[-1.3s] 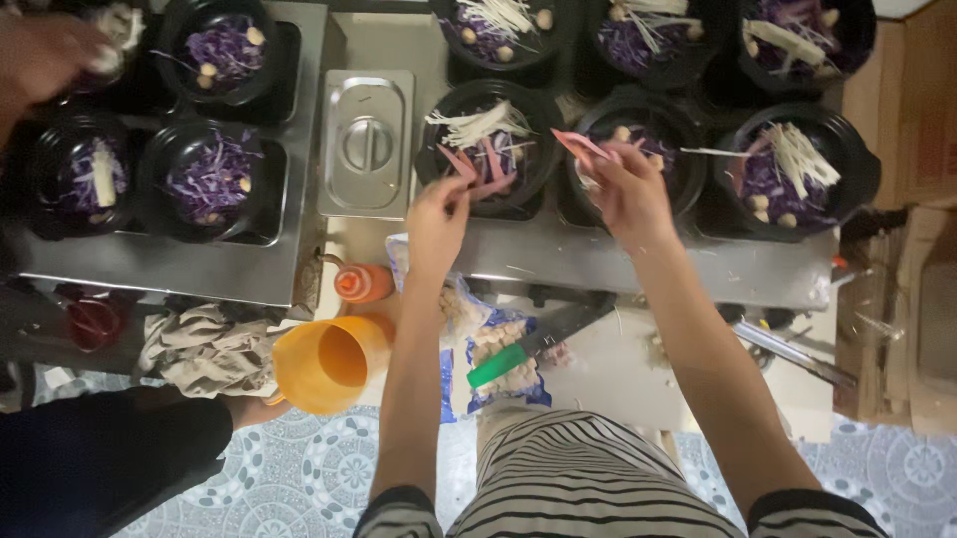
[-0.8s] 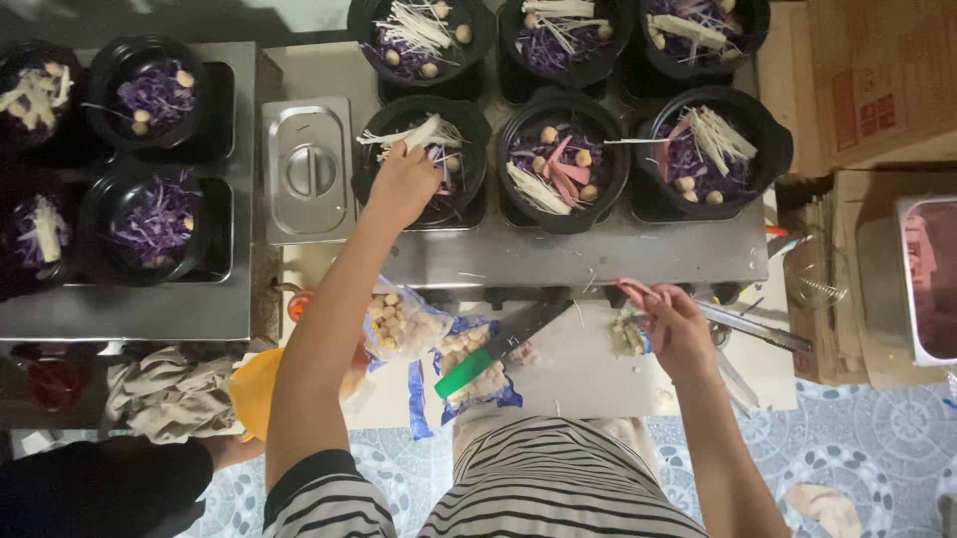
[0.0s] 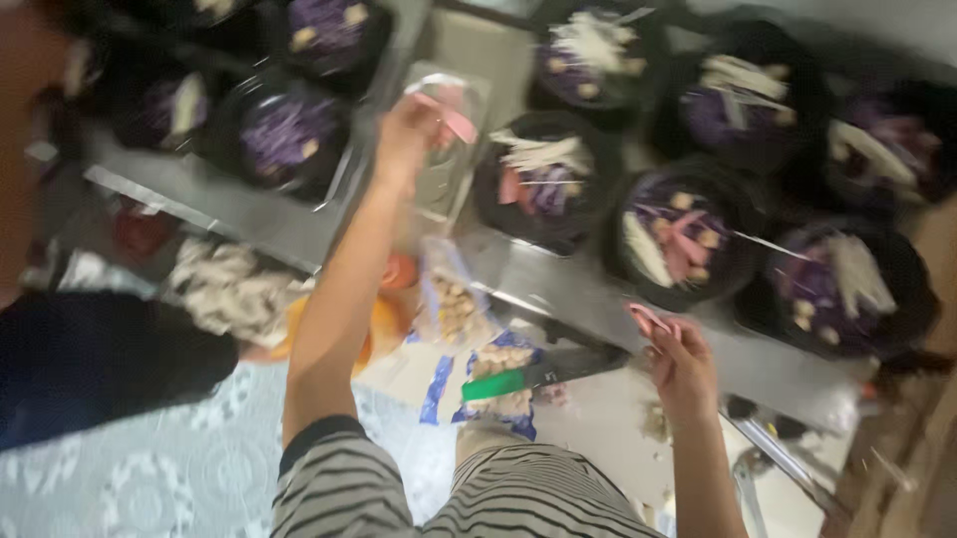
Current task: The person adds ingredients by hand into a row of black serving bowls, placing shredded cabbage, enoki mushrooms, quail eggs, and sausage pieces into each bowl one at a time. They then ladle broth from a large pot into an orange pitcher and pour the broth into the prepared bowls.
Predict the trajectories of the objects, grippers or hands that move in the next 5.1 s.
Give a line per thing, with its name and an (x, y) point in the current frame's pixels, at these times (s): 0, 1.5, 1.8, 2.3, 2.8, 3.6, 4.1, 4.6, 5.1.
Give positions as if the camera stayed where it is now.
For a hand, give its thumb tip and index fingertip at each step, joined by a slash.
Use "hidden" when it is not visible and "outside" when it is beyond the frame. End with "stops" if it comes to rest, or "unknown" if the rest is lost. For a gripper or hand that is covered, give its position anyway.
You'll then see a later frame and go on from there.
small bunch of pink sausage strips: (648, 318) (626, 325) (665, 382) (702, 426) (718, 442) (687, 416) (628, 356) (654, 372) (550, 294)
pink sausage strip: (453, 120) (283, 137) hidden hidden hidden hidden hidden hidden hidden
pink sausage strip: (688, 248) (688, 248) (688, 248) (675, 256) (657, 235) (669, 232) (676, 230) (473, 175) (286, 124)
left hand: (432, 101)/(434, 107) (424, 142)/(429, 134) (666, 262)/(671, 256) (676, 244)/(677, 235) (660, 232)/(656, 227) (706, 237)/(701, 223) (678, 226)/(676, 219) (720, 260)/(720, 248) (281, 105)/(297, 96)
right hand: (661, 334)/(663, 325) (636, 331)/(623, 317) (673, 390)/(660, 371) (711, 440)/(699, 421) (732, 454)/(716, 438) (699, 424)/(686, 410) (645, 364)/(634, 351) (665, 377)/(651, 364) (561, 295)/(549, 289)

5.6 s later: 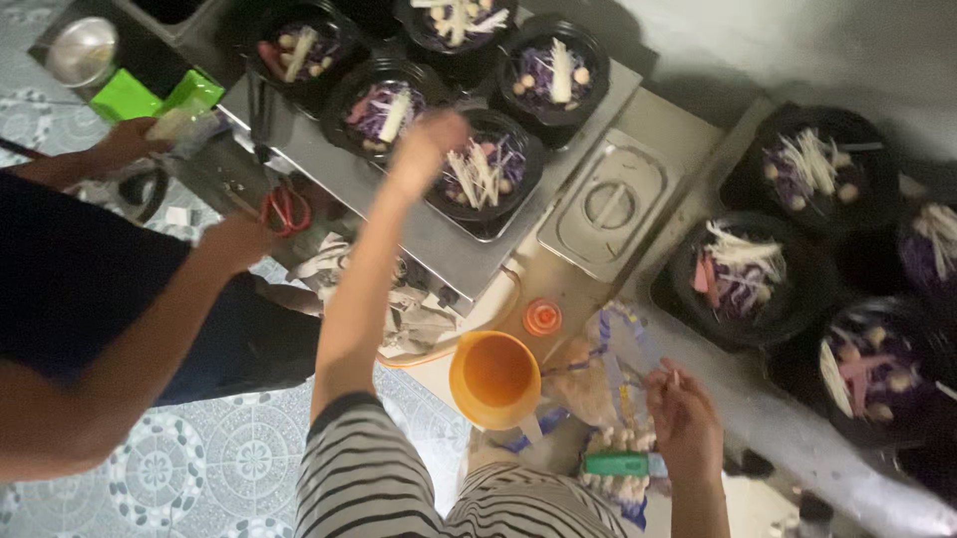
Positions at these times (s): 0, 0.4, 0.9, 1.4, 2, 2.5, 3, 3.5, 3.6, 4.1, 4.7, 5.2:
orange plastic pitcher: (495, 380) (495, 380) (495, 380) (495, 380) (495, 380) (495, 380) (487, 362) (512, 485) (527, 528) outside outside outside
small bunch of pink sausage strips: (668, 377) (727, 411) outside outside hidden hidden hidden hidden hidden hidden hidden hidden
left hand: (464, 138)/(471, 133) (726, 461)/(724, 434) outside outside outside (632, 521)/(613, 497) (512, 353)/(521, 363) (468, 501)/(472, 509) outside outside outside outside
right hand: (677, 387)/(666, 363) (760, 454)/(743, 404) outside outside outside outside outside outside outside outside outside outside

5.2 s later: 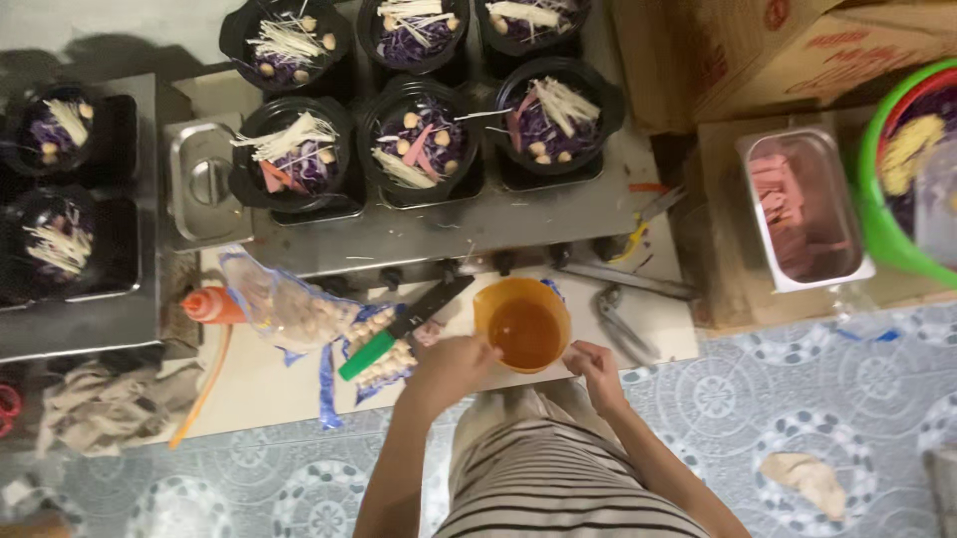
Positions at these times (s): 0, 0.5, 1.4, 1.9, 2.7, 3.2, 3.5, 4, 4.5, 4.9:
orange plastic pitcher: (523, 324) (631, 205) (665, 151) (667, 146) (667, 146) (655, 147) (596, 159) (504, 175) (506, 172) (494, 157)
left hand: (497, 352)/(483, 358) (517, 268)/(516, 258) (492, 273)/(491, 268) (491, 276)/(489, 267) (477, 283)/(476, 276) (475, 310)/(472, 304) (454, 306)/(452, 299) (421, 301)/(422, 295) (401, 312)/(407, 307) (393, 315)/(397, 307)
right hand: (573, 350)/(568, 343) (704, 230)/(698, 224) (673, 133)/(695, 143) (663, 128)/(698, 137) (651, 116)/(687, 127) (650, 99)/(675, 112) (626, 134)/(645, 148) (505, 137)/(537, 138) (481, 123)/(520, 125) (452, 125)/(474, 116)

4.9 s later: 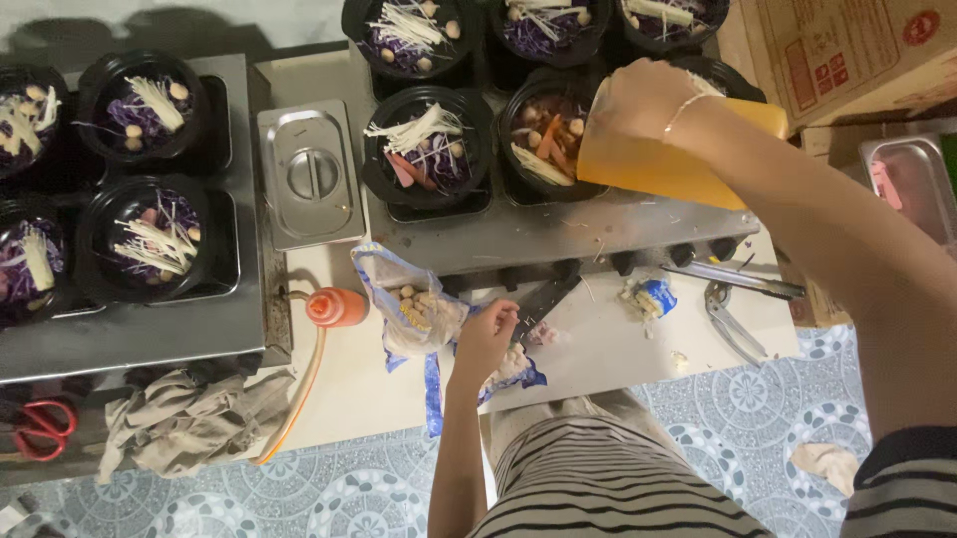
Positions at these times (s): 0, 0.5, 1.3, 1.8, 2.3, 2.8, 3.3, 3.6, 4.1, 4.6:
orange plastic pitcher: (676, 155) (676, 125) (735, 332) (710, 389) outside outside outside outside outside outside
left hand: (515, 316)/(514, 308) (514, 326)/(516, 319) (611, 348)/(608, 338) (602, 449)/(596, 433) outside outside outside outside outside outside
right hand: (604, 123)/(620, 114) (587, 128)/(594, 124) (794, 365)/(771, 376) (774, 408)/(766, 416) outside outside outside outside outside outside

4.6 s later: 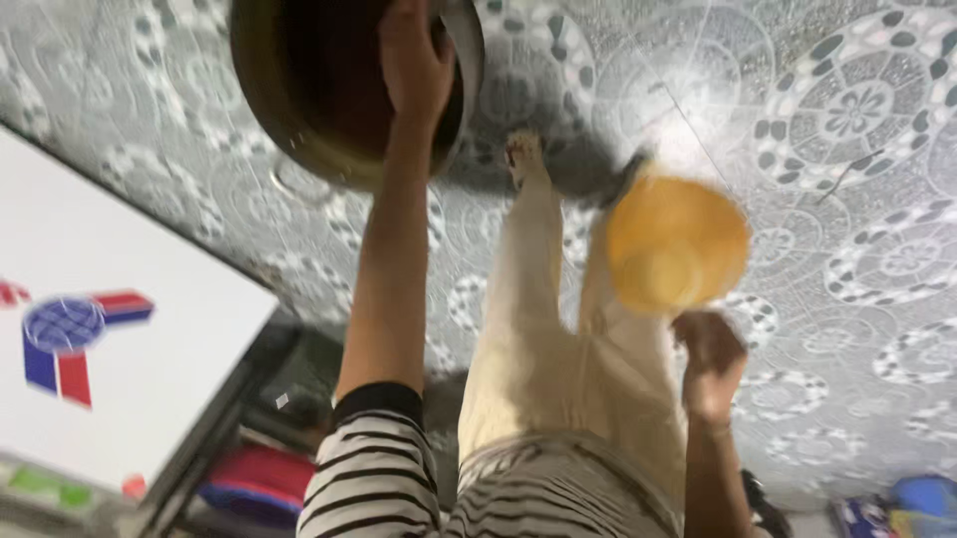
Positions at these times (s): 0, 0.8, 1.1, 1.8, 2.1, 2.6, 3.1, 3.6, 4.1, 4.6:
orange plastic pitcher: (676, 244) (540, 347) (499, 346) (397, 316) (396, 316) (385, 307) (435, 328) (400, 296) (418, 166) (428, 104)
long metal ladle: hidden (329, 123) (375, 139) (383, 93) (367, 32) (332, 78) (388, 136) (372, 47) (301, 71) (280, 106)
left hand: (444, 33)/outside (294, 156)/(291, 153) (362, 199)/(364, 185) (291, 86)/(304, 61) (276, 73)/(283, 37) (284, 141)/(277, 129) (362, 171)/(351, 180) (307, 95)/(310, 74) (262, 146)/(258, 133) (251, 179)/(244, 156)
right hand: (687, 324)/(678, 331) (534, 401)/(529, 399) (494, 399)/(491, 397) (383, 368)/(382, 370) (380, 365)/(384, 362) (382, 359)/(394, 351) (424, 376)/(429, 375) (395, 340)/(405, 343) (434, 98)/(444, 120) (451, 58)/(461, 74)

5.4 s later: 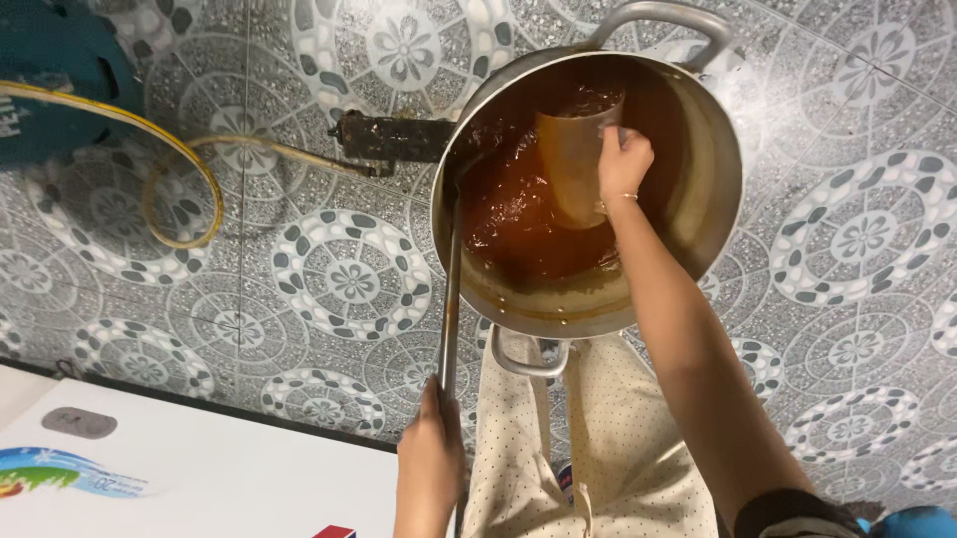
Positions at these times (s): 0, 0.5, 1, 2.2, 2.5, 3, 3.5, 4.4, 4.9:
orange plastic pitcher: (579, 157) (577, 122) (620, 251) hidden hidden hidden hidden hidden hidden
long metal ladle: (452, 291) (465, 300) (438, 272) hidden hidden hidden hidden hidden hidden
left hand: (449, 401)/(434, 381) (448, 373)/(432, 357) (395, 330)/(375, 311) unknown
right hand: (611, 124)/(609, 136) (616, 179)/(615, 170) (671, 317)/(677, 305) unknown

